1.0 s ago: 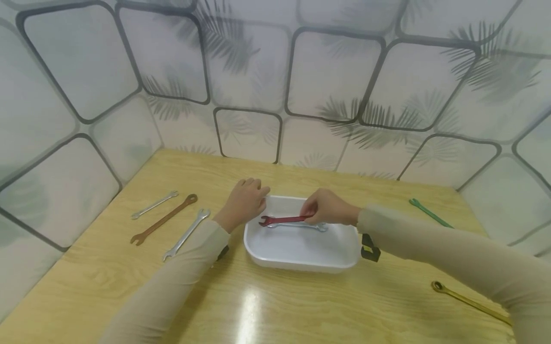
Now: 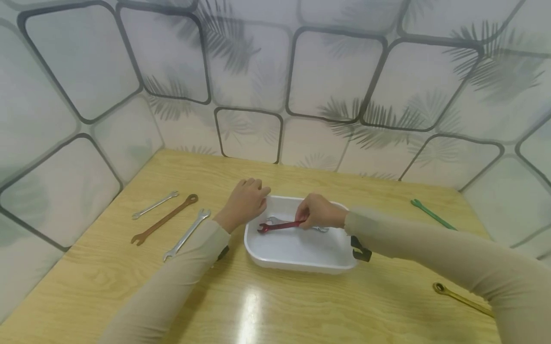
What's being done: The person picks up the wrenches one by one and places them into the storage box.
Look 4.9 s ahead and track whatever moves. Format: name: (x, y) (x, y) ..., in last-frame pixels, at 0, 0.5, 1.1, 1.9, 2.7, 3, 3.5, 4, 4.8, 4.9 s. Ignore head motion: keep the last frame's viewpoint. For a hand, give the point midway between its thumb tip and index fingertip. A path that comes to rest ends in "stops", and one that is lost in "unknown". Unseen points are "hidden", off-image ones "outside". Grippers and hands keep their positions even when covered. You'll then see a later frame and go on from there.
right hand: (300, 225) (299, 226) (300, 228) (301, 230) (300, 232) (301, 233) (300, 235) (306, 231) (340, 200) (349, 195)

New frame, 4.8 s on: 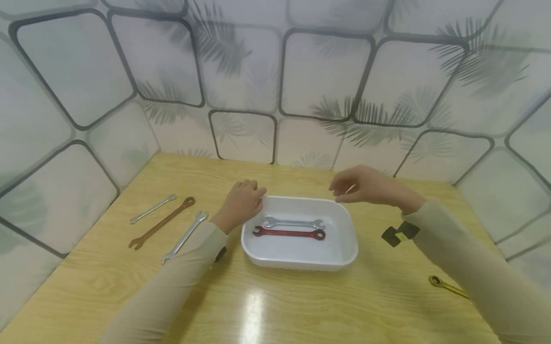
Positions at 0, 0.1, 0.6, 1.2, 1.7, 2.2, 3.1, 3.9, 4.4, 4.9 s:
right hand: (333, 197) (342, 193) (381, 178) (414, 178) (428, 189) (436, 202) (437, 213) (435, 216) stops

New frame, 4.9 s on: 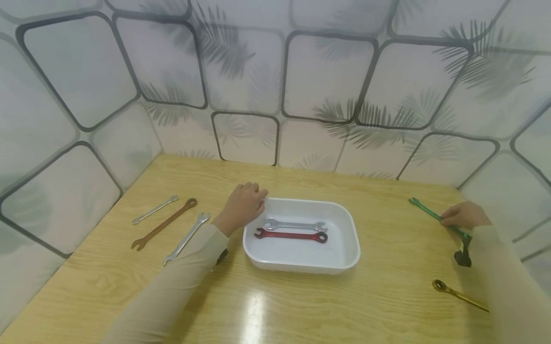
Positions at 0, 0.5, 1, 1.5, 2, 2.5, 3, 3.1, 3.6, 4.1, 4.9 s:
green combination wrench: (441, 219) (441, 219) (441, 219) (441, 219) (442, 221) (443, 222) (444, 216) (444, 215) (446, 212) (448, 201) (437, 184)
right hand: (441, 221) (442, 222) (443, 223) (444, 225) (447, 226) (446, 227) (449, 220) (448, 219) (450, 216) (452, 205) (443, 189)

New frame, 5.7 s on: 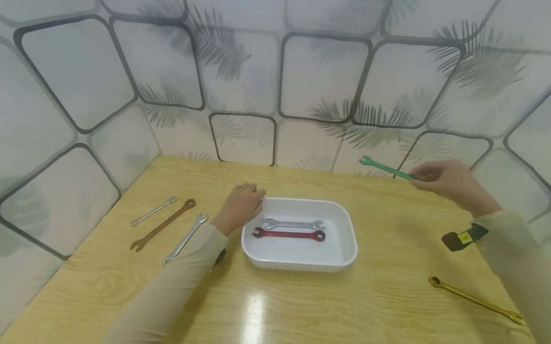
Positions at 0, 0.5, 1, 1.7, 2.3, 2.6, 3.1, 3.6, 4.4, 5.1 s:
green combination wrench: (400, 174) (369, 177) (341, 187) (310, 209) (297, 222) (294, 223) (291, 225) (289, 227) (288, 233) (288, 238)
right hand: (409, 180) (379, 184) (354, 194) (326, 212) (309, 223) (303, 225) (299, 227) (298, 229) (294, 233) (299, 236)

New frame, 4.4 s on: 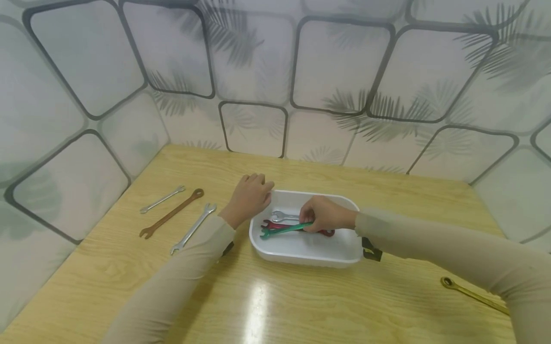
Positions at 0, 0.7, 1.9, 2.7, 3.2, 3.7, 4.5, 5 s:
green combination wrench: (297, 227) (297, 233) (295, 237) stops
right hand: (303, 228) (308, 232) (305, 236) (308, 233) (331, 223) (380, 217) (454, 240) (476, 255)

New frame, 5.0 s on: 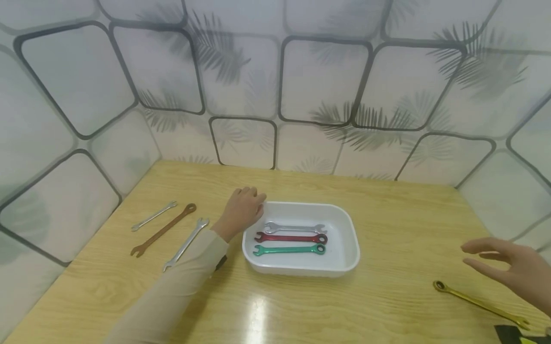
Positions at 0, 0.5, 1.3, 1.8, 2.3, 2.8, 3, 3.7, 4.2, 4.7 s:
gold combination wrench: (480, 304) (480, 304) (480, 304) (480, 304) (480, 302) (481, 299) (481, 298) (479, 291) (477, 286) (474, 275)
right hand: (462, 256) (476, 275) (482, 291) (481, 298) unknown

